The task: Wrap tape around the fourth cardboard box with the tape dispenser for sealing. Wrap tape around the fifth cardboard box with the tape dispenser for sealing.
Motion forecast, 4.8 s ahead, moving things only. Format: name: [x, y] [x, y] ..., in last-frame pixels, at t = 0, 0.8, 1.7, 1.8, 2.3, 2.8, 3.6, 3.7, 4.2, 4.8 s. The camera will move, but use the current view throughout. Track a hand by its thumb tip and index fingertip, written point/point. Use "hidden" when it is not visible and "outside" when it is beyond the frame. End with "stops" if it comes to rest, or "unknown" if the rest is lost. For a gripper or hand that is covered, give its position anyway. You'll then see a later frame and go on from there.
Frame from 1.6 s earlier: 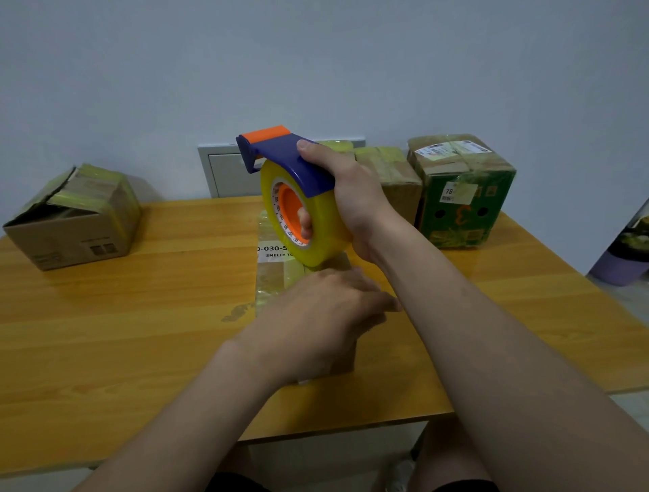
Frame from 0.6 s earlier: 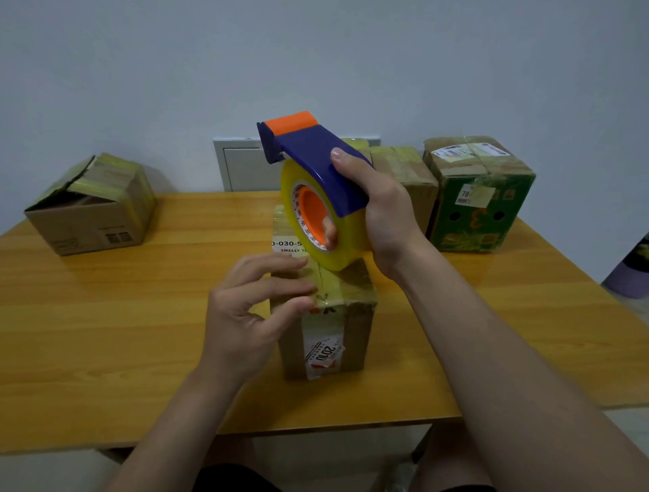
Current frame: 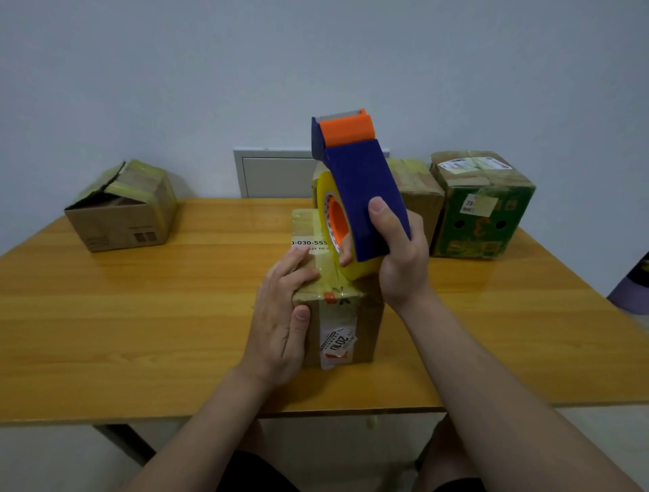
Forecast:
blue and orange tape dispenser with tape roll: [355, 195] [441, 213] [323, 222] [322, 216] [315, 203] [285, 211] [296, 228] [294, 227] [259, 227] [226, 242]
narrow cardboard box with white stickers: [335, 294] [334, 281] [277, 229] [277, 222] [280, 200] [263, 191] stops
large brown cardboard box with yellow tape: [318, 181] [318, 181] [318, 181] [318, 181] [318, 181] [318, 181] [330, 196] stops
left hand: [303, 291]/[314, 265] [362, 285]/[344, 268] [286, 257]/[275, 211] [286, 248]/[277, 204] [289, 223]/[269, 167] [203, 199]/[196, 193] [329, 188]/[327, 197] [330, 187]/[333, 196] [267, 111]/[271, 130] [155, 218]/[136, 201]
right hand: [371, 201]/[347, 222] [451, 212]/[424, 210] [321, 222]/[310, 234] [316, 216]/[307, 224] [311, 202]/[305, 214] [278, 218]/[277, 233] [277, 215]/[284, 241] [274, 214]/[285, 242] [255, 231]/[263, 256] [228, 231]/[216, 248]

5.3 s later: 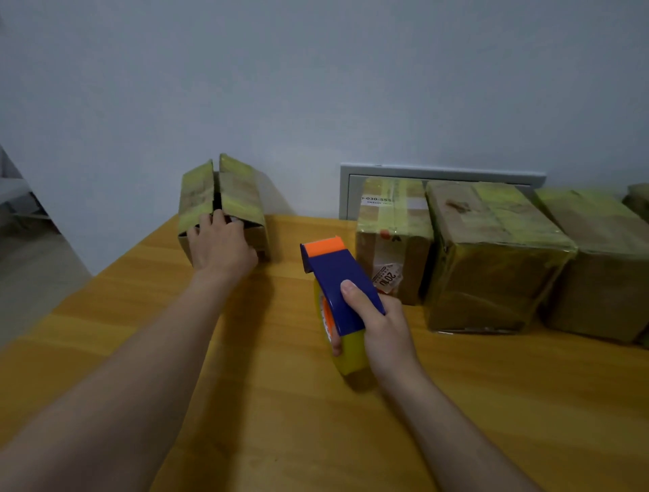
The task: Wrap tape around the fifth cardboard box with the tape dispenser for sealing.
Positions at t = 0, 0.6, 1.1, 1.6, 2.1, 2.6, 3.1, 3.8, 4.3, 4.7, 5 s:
blue and orange tape dispenser with tape roll: [341, 301] [429, 369] [550, 407] outside outside outside outside outside outside outside outside
low cardboard box with QR codes and yellow tape: [222, 210] [293, 316] [321, 361] outside outside [560, 465] [587, 472] outside stops
left hand: [247, 247]/[237, 235] [360, 341]/[333, 340] [298, 311]/[242, 282] [503, 477]/[441, 407] [451, 398]/[489, 396] [441, 340]/[528, 307] [601, 420]/[516, 339] [567, 440]/[567, 410] [520, 355]/[544, 364] [558, 386]/[616, 413] [585, 394]/[610, 382]
right hand: [345, 283]/[329, 302] [424, 337]/[403, 372] [547, 382]/[516, 405] outside outside outside outside outside outside outside outside

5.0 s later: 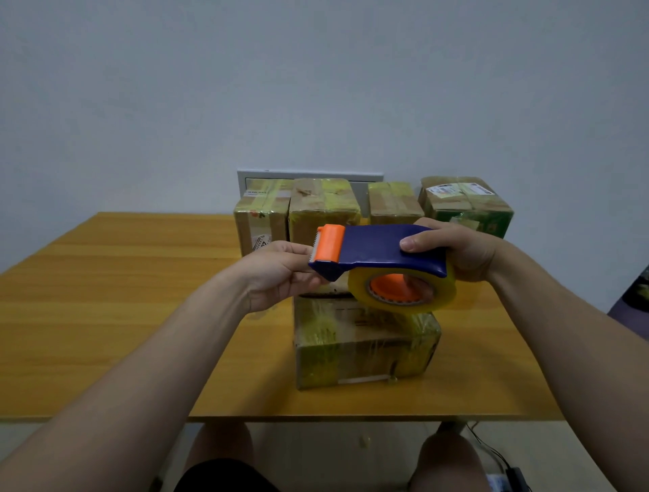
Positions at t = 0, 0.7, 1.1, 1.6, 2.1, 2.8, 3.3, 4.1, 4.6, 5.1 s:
blue and orange tape dispenser with tape roll: [388, 264] [410, 271] [406, 276] [407, 257] [382, 254] [397, 244] [382, 259] [376, 265] [375, 264] [308, 270]
low cardboard box with QR codes and yellow tape: [365, 337] [365, 337] [365, 337] [365, 337] [365, 337] [365, 337] [365, 337] [365, 337] [361, 327] [300, 336]
left hand: [322, 268]/[335, 262] [328, 290]/[341, 280] [320, 291]/[331, 282] [326, 266]/[324, 268] [317, 277]/[319, 279] [301, 278]/[303, 279] [294, 290]/[296, 292] [294, 318]/[295, 311] [326, 306]/[319, 271] [261, 314]/[262, 278]
right hand: [404, 243]/[395, 262] [426, 250]/[397, 262] [420, 240]/[395, 263] [421, 225]/[383, 251] [395, 235]/[373, 246] [388, 212]/[378, 246] [372, 232]/[367, 262] [360, 237]/[359, 263] [361, 236]/[357, 262] [286, 234]/[285, 263]

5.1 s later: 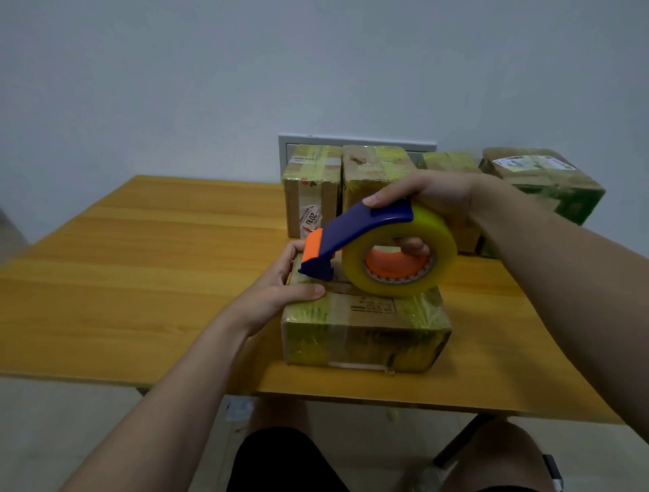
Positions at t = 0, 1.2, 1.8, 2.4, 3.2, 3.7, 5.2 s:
blue and orange tape dispenser with tape roll: [385, 246] [496, 268] [521, 270] [534, 298] [504, 299] [517, 296] [535, 312]
low cardboard box with QR codes and yellow tape: [364, 317] [361, 308] [372, 307] [371, 307] [341, 297] [339, 299] [345, 300]
left hand: [325, 291]/[321, 252] [338, 293]/[337, 252] [438, 328]/[395, 248] [439, 325]/[396, 247] [432, 316]/[444, 243] [441, 322]/[436, 254] [434, 309]/[459, 255]
right hand: [365, 205]/[355, 237] [494, 237]/[465, 258] [529, 241]/[493, 264] [550, 276]/[511, 294] [514, 268]/[478, 291] [516, 270]/[490, 291] [554, 281]/[506, 295]

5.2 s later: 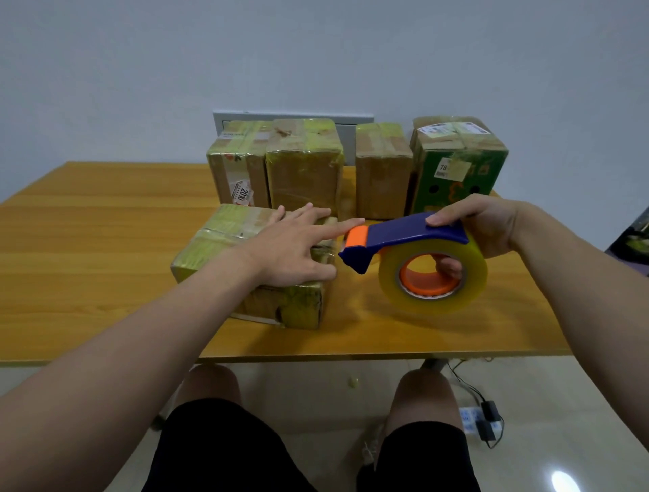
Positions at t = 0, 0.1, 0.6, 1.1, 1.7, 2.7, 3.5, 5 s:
blue and orange tape dispenser with tape roll: [420, 261] [421, 261] [408, 231] [405, 194] [357, 159] [297, 167] [300, 166] [399, 162]
left hand: [337, 268]/[362, 215] [339, 268]/[364, 216] [358, 265]/[352, 226] [344, 240]/[333, 205] [290, 197]/[285, 180] [278, 222]/[266, 198] [306, 266]/[283, 246] [346, 242]/[339, 234]
right hand: [427, 230]/[403, 249] [428, 233]/[408, 251] [368, 215]/[378, 237] [364, 167]/[390, 185] [353, 143]/[346, 172] [304, 167]/[292, 187] [304, 167]/[292, 180] [406, 164]/[392, 160]

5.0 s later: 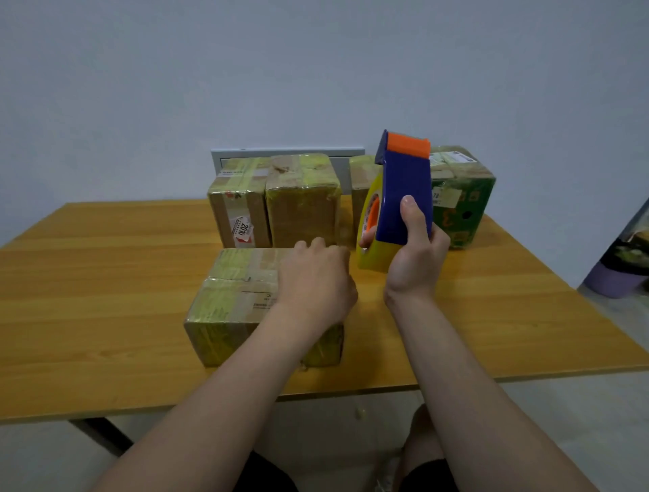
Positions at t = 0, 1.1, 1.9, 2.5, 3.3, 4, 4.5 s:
blue and orange tape dispenser with tape roll: [398, 200] [320, 207] [364, 216] [366, 248] [354, 264] [361, 270] [365, 287]
low cardboard box with QR codes and yellow tape: [266, 305] [290, 325] [320, 311] [290, 309] stops
left hand: [350, 275]/[342, 267] [281, 271]/[268, 238] [295, 344]/[326, 268] [277, 216]/[291, 244] [234, 272]/[232, 280] [242, 293]/[237, 295] [238, 303]/[233, 296]
right hand: [404, 201]/[391, 199] [328, 197]/[316, 224] [377, 195]/[347, 213] [393, 220]/[355, 250] [354, 223]/[350, 265] [345, 234]/[347, 271] [343, 254]/[350, 290]

